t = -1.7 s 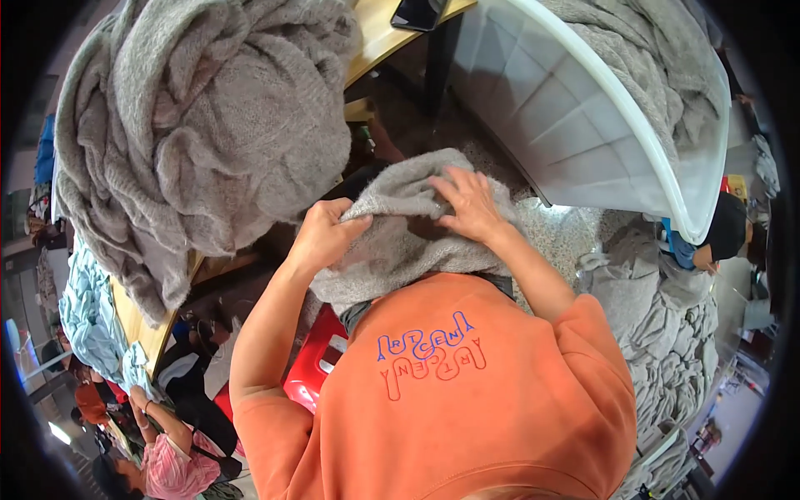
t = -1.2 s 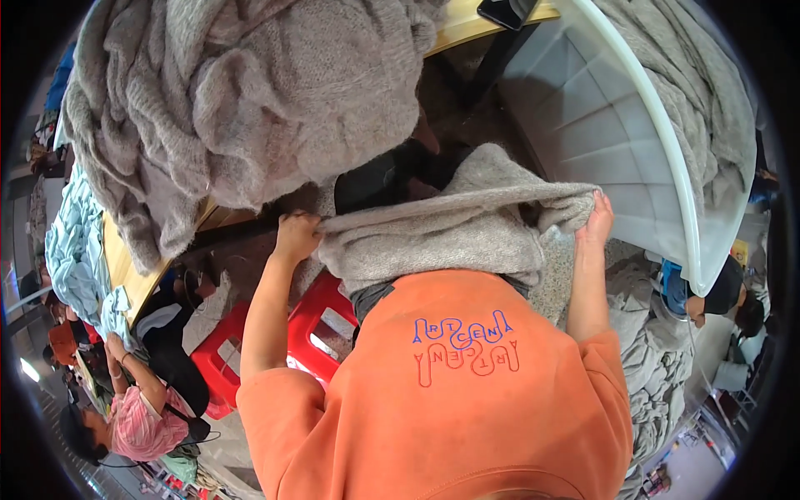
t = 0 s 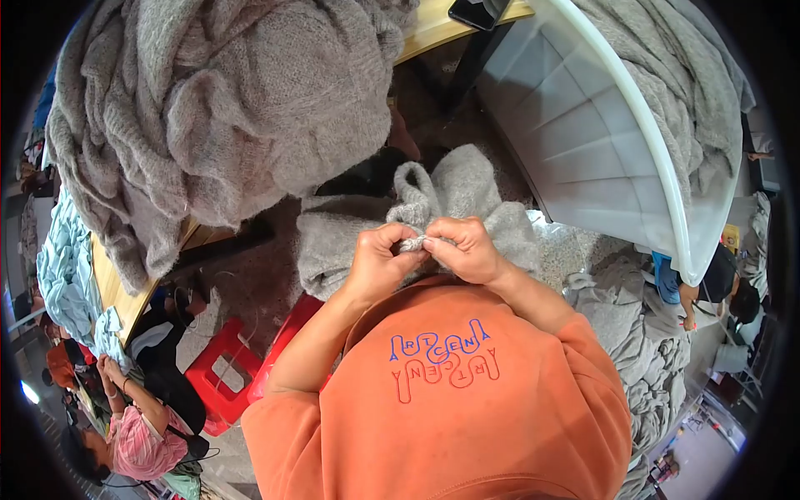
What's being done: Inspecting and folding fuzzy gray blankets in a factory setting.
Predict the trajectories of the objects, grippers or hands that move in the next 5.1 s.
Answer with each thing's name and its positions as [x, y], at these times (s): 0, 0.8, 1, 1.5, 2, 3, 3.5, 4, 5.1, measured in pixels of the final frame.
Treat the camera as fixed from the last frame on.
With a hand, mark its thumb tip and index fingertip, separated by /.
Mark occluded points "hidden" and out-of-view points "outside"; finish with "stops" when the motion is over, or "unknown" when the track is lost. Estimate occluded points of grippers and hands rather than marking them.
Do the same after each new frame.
left hand: [422, 250]/[417, 246] [417, 231]/[420, 232] [415, 232]/[418, 237] [404, 232]/[407, 227] [388, 232]/[394, 226] [388, 246]/[396, 234] [396, 259]/[404, 249] [383, 229]/[384, 227] [370, 234]/[372, 235]
right hand: [425, 252]/[423, 246] [436, 257]/[427, 247] [433, 250]/[428, 244] [420, 233]/[414, 234] [409, 227]/[406, 222] [415, 239]/[412, 229] [425, 246]/[418, 236] [469, 201]/[460, 187] [447, 238]/[443, 224]

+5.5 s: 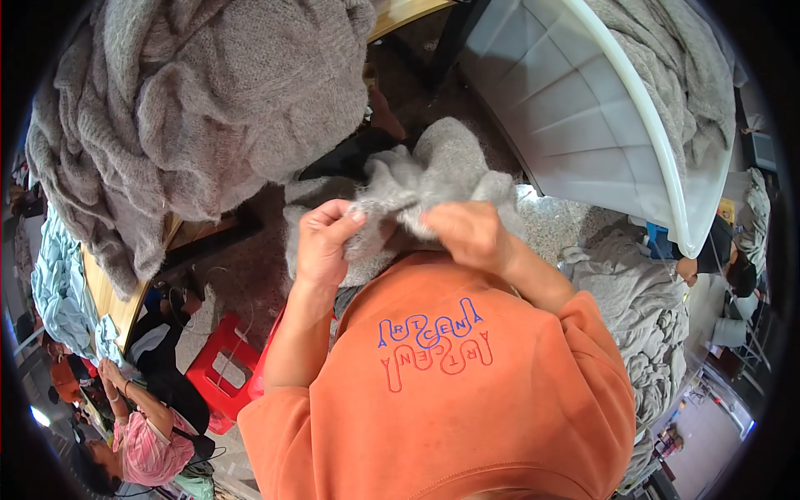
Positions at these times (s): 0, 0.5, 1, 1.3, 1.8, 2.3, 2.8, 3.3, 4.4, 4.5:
left hand: [357, 213]/[359, 213] [390, 227]/[391, 223] [384, 232]/[384, 229] [376, 227]/[376, 224] [375, 225]/[377, 225] [370, 238]/[372, 234] [373, 236]/[373, 233] [366, 230]/[365, 226] [389, 243]/[392, 239] [391, 243]/[394, 241]
right hand: [437, 228]/[430, 216] [402, 235]/[401, 228] [402, 227]/[395, 227] [395, 226]/[389, 221] [400, 226]/[399, 224] [396, 236]/[387, 236] [406, 215]/[401, 204] [416, 195]/[406, 183] [390, 237]/[393, 235] [390, 237]/[395, 236]

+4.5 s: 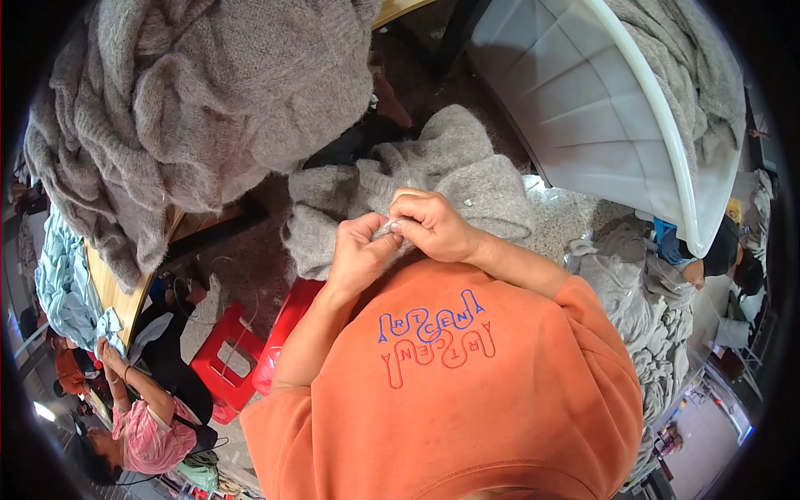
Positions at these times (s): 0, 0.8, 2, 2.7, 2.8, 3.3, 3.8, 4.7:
left hand: [396, 234]/[398, 233] [368, 215]/[367, 213] [381, 224]/[382, 216] [383, 226]/[384, 221] [379, 221]/[380, 219] [357, 223]/[354, 219] [366, 217]/[365, 222] [349, 213]/[354, 214]
right hand: [395, 228]/[399, 227] [435, 231]/[421, 218] [405, 223]/[388, 217] [409, 227]/[396, 222] [408, 222]/[396, 216] [430, 187]/[424, 174] [384, 228]/[388, 228] [449, 200]/[433, 180]

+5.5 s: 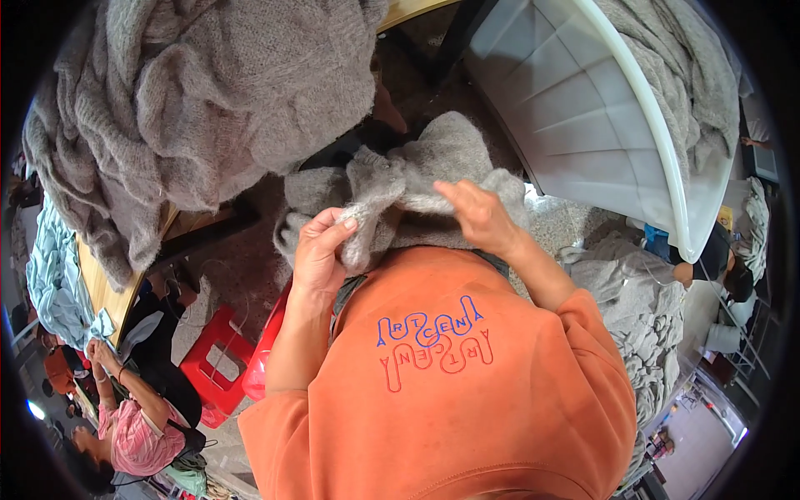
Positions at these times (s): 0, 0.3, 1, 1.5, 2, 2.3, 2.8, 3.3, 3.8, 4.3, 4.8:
fuzzy gray knit garment: [405, 187] [410, 193] [405, 192] [406, 192] [407, 193] [406, 193] [402, 196] [402, 192] [394, 194] [395, 194] [430, 181]
left hand: [352, 220]/[354, 217] [380, 221]/[380, 229] [369, 220]/[373, 227] [371, 233]/[371, 230] [372, 223]/[375, 232] [377, 226]/[380, 233] [376, 231]/[379, 235] [373, 237]/[373, 229] [368, 229]/[368, 229] [377, 231]/[376, 229] [330, 208]/[321, 186]
right hand: [454, 213]/[436, 197] [401, 259]/[397, 252] [397, 243]/[391, 234] [402, 252]/[388, 250] [405, 245]/[388, 246] [400, 246]/[392, 240] [396, 243]/[390, 239] [390, 233]/[383, 225] [394, 237]/[393, 231] [396, 223]/[392, 205] [460, 186]/[453, 172]

